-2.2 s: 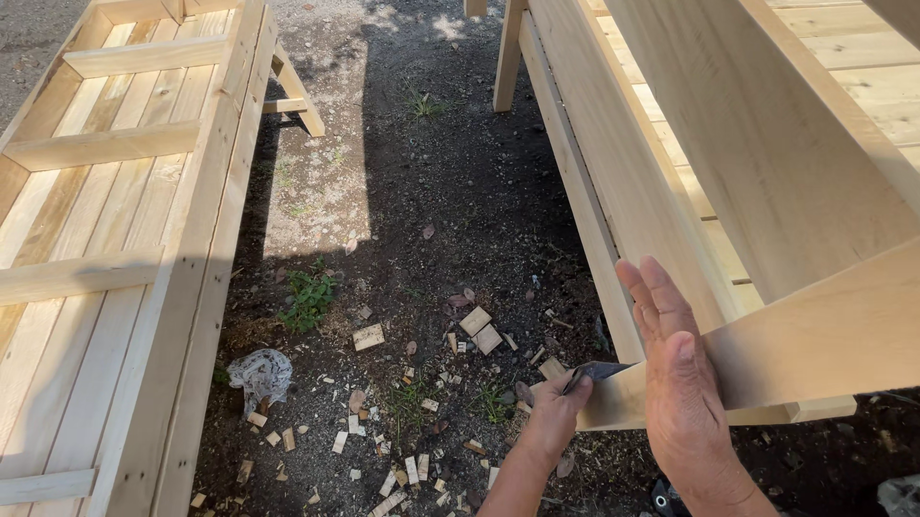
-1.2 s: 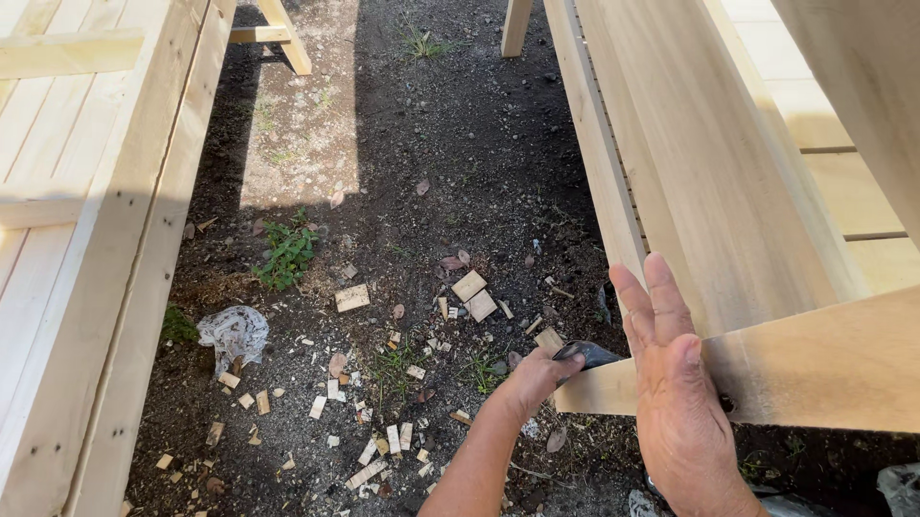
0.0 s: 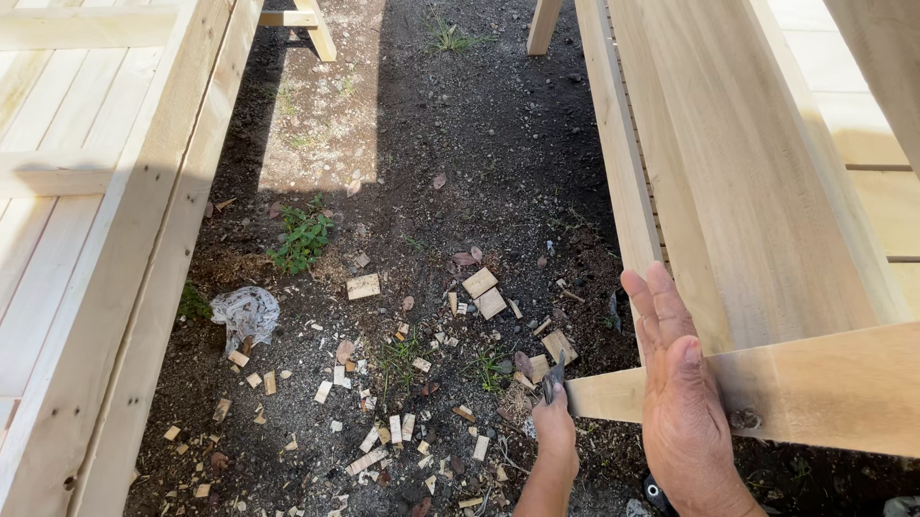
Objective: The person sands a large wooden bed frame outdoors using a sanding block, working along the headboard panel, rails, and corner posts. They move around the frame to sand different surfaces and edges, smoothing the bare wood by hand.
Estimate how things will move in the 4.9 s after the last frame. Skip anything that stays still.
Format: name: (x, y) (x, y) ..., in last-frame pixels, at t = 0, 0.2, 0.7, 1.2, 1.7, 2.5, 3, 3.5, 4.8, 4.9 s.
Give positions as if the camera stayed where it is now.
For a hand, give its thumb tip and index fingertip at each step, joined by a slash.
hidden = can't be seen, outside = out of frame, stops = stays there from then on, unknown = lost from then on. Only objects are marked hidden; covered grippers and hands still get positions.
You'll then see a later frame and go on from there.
dark gray sandpaper sheet: (555, 381) (563, 381) (603, 370) (601, 360) (598, 355) (640, 364) (610, 367) (601, 366) (566, 387) (565, 385)
left hand: (558, 383)/(574, 395) (568, 392)/(581, 399) (619, 396)/(602, 361) (609, 371)/(613, 352) (602, 355)/(614, 353) (657, 395)/(634, 355) (621, 376)/(618, 358) (616, 368)/(610, 349) (576, 388)/(584, 375) (572, 385)/(582, 376)
right hand: (698, 335)/(653, 270) (694, 337)/(650, 271) (714, 378)/(667, 285) (802, 418)/(759, 288) (837, 415)/(783, 285) outside/(862, 261) outside/(826, 246) outside/(831, 240) (736, 406)/(688, 310) (725, 409)/(677, 312)

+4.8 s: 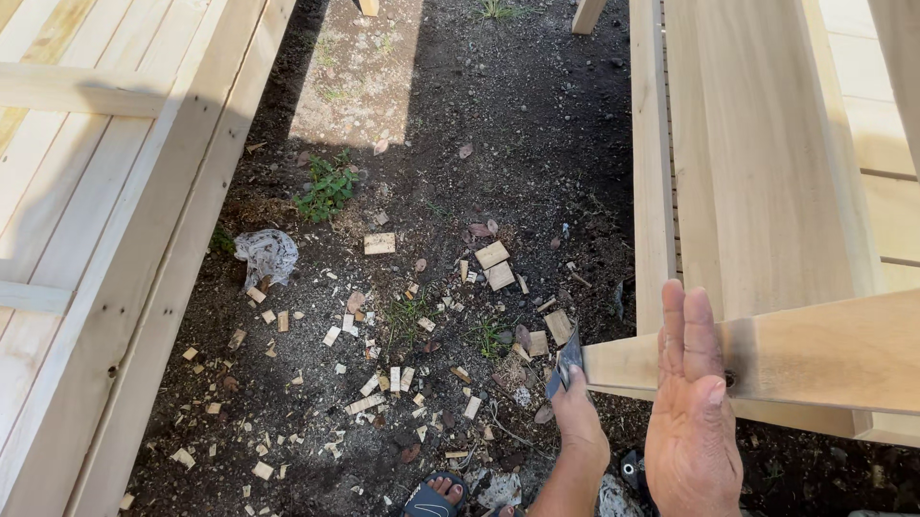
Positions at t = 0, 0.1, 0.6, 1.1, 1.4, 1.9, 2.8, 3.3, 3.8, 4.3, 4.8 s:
dark gray sandpaper sheet: (565, 362) (564, 360) (559, 356) (564, 345) (561, 345) (571, 342) (621, 321) (642, 288) (678, 261) (745, 224) (777, 211)
left hand: (575, 363)/(583, 354) (571, 360)/(581, 354) (562, 364)/(570, 361) (567, 360)/(572, 361) (567, 347)/(583, 351) (576, 340)/(589, 339) (640, 325)/(643, 305) (652, 287)/(669, 293) (692, 262)/(714, 263) (759, 223)/(789, 226) (817, 206)/(824, 196)
right hand: (722, 381)/(694, 294) (712, 382)/(684, 296) (695, 399)/(674, 316) (696, 400)/(675, 318) (692, 390)/(671, 315) (682, 389)/(671, 310) outside outside unknown

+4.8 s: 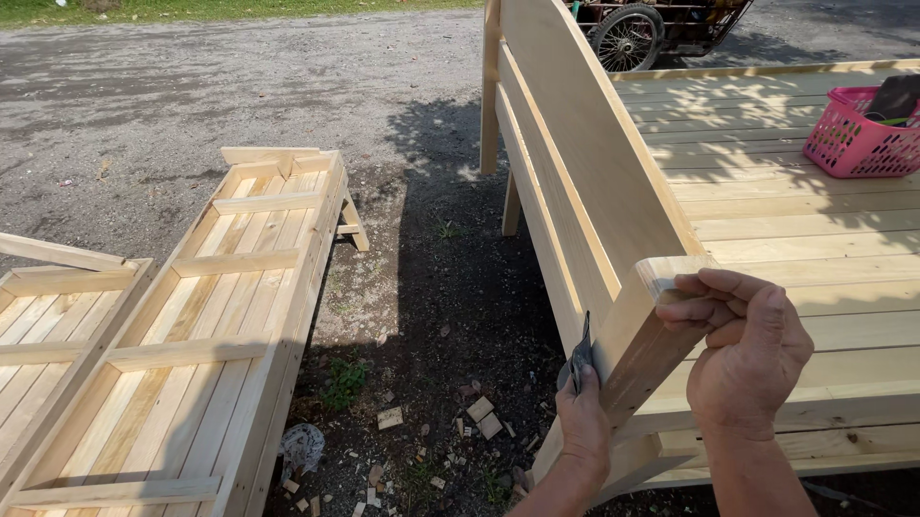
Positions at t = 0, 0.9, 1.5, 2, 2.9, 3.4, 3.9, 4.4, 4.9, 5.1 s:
dark gray sandpaper sheet: (581, 358) (581, 334) (596, 288) (629, 239) (716, 205) (771, 238) (689, 252) (710, 274) (706, 267) (684, 240)
left hand: (589, 354)/(600, 347) (590, 337)/(601, 331) (608, 302)/(609, 281) (644, 259)/(636, 221) (691, 193)/(696, 195) (694, 208)/(695, 199) (638, 217)/(633, 198) (638, 219)/(630, 191) (628, 193)/(609, 171) (632, 191)/(612, 166)
right hand: (785, 291)/(706, 285) (684, 229)/(647, 218) (763, 203)/(687, 201) (799, 208)/(716, 194) (814, 252)/(745, 194) (842, 263)/(798, 232) (717, 270)/(667, 260) (731, 285)/(694, 267) (718, 286)/(696, 256) (695, 253)/(679, 245)

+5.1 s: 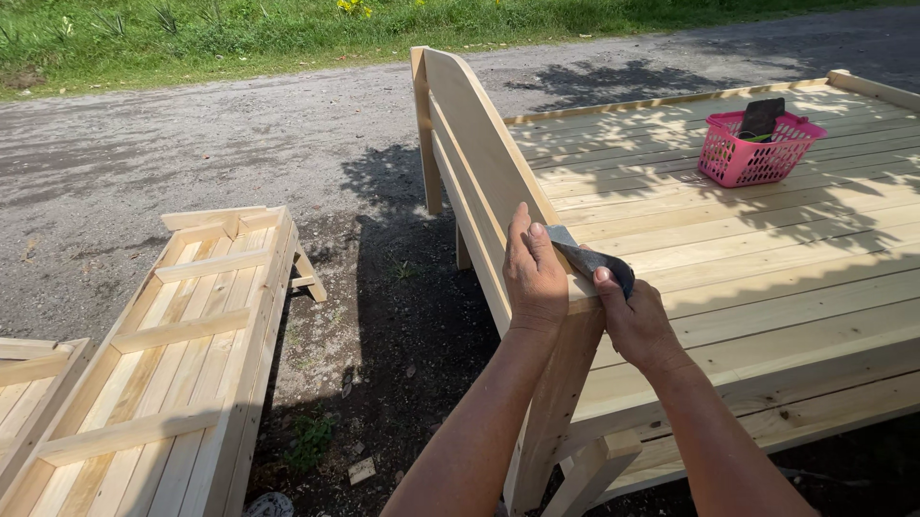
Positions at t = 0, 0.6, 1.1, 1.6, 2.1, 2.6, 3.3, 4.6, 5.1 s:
dark gray sandpaper sheet: (591, 260) (587, 270) (581, 275) (572, 267) (560, 258) (555, 252) (566, 266) (620, 288) (614, 281)
left hand: (535, 224)/(520, 204) (534, 226)/(520, 204) (517, 235)/(507, 206) (495, 246)/(493, 215) (482, 250)/(488, 224) (479, 253)/(489, 226) (482, 248)/(486, 223) (554, 253)/(550, 213) (559, 257)/(557, 214)
right hand: (599, 270)/(590, 264) (596, 299)/(588, 269) (598, 311)/(581, 279) (585, 300)/(569, 273) (567, 291)/(552, 267) (562, 282)/(549, 258) (573, 297)/(561, 270) (642, 292)/(618, 276) (628, 293)/(598, 290)

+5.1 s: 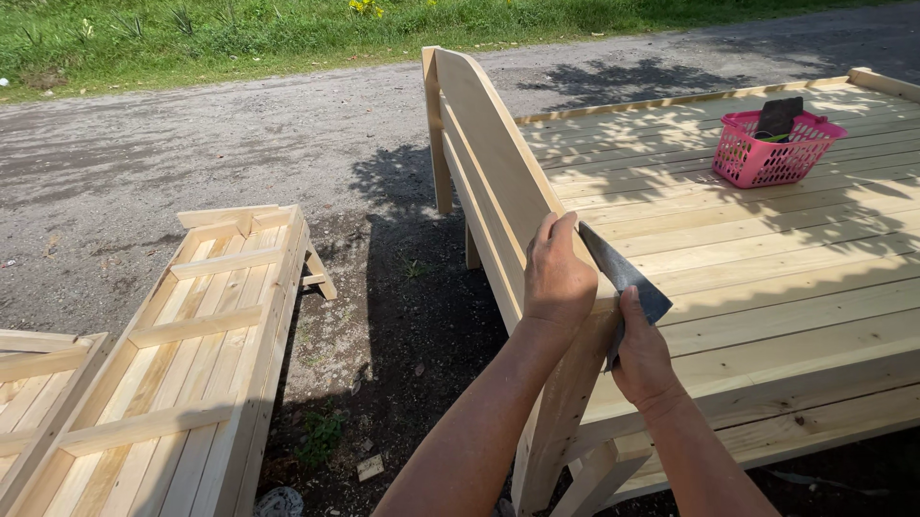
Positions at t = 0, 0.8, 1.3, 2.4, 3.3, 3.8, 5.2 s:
dark gray sandpaper sheet: (625, 283) (616, 373) (657, 333) (629, 322) (618, 331) (629, 285) (637, 276)
left hand: (571, 259)/(569, 216) (576, 256)/(584, 225) (639, 279)/(636, 275) (606, 233)/(602, 213) (602, 230)/(605, 231) (599, 227)/(604, 228) (577, 208)/(563, 182)
right hand: (639, 296)/(609, 292) (605, 369)/(592, 350) (677, 320)/(654, 299) (616, 323)/(595, 315) (605, 323)/(583, 323) (623, 294)/(590, 295) (637, 294)/(606, 283)

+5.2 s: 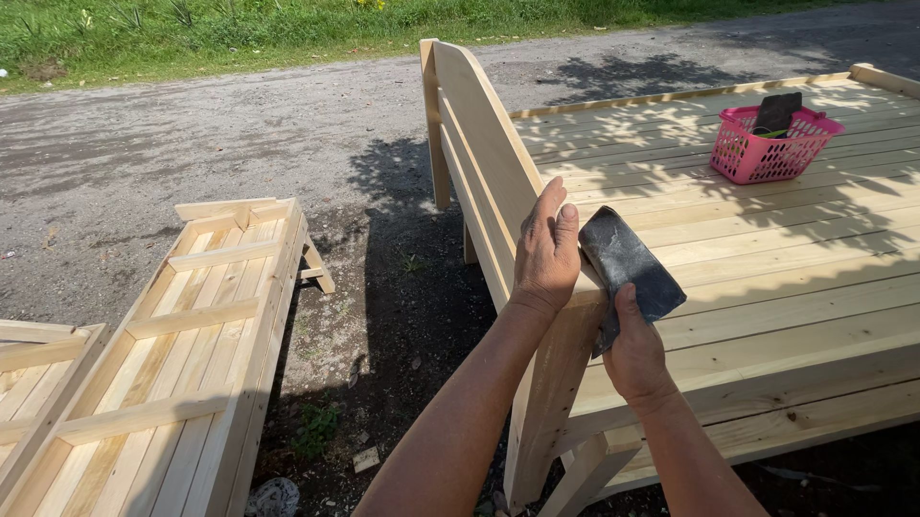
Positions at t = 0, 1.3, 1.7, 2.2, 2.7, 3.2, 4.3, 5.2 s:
dark gray sandpaper sheet: (628, 273) (593, 378) (588, 383) (578, 360) (572, 360) (584, 376) (584, 364) (632, 359)
left hand: (568, 205)/(555, 179) (597, 252)/(583, 262) (587, 247)/(575, 256) (585, 250)/(569, 260) (585, 254)/(568, 259) (595, 249)/(575, 256) (572, 238)/(565, 251) (619, 233)/(610, 240)
right hand: (628, 291)/(598, 279) (586, 385)/(560, 379) (582, 382)/(554, 384) (561, 356)/(536, 361) (551, 360)/(527, 369) (569, 372)/(544, 373) (573, 365)/(551, 363) (616, 360)/(598, 351)

